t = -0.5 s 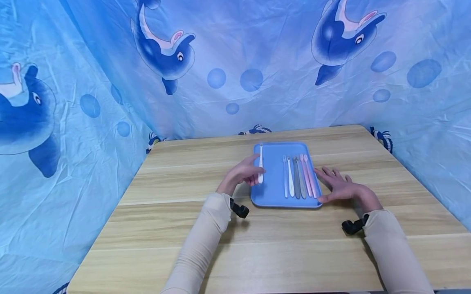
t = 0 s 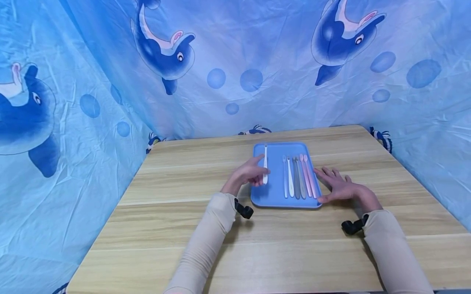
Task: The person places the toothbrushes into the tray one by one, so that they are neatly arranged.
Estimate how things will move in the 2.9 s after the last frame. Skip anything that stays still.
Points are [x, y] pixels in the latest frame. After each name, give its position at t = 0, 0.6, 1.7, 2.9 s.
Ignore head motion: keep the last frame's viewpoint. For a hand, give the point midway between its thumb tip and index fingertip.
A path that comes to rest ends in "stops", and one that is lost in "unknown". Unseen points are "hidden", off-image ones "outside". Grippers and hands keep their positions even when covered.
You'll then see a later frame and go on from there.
white toothbrush: [266, 165] [269, 167] [279, 176] hidden
left hand: [263, 164] [268, 165] [278, 175] unknown

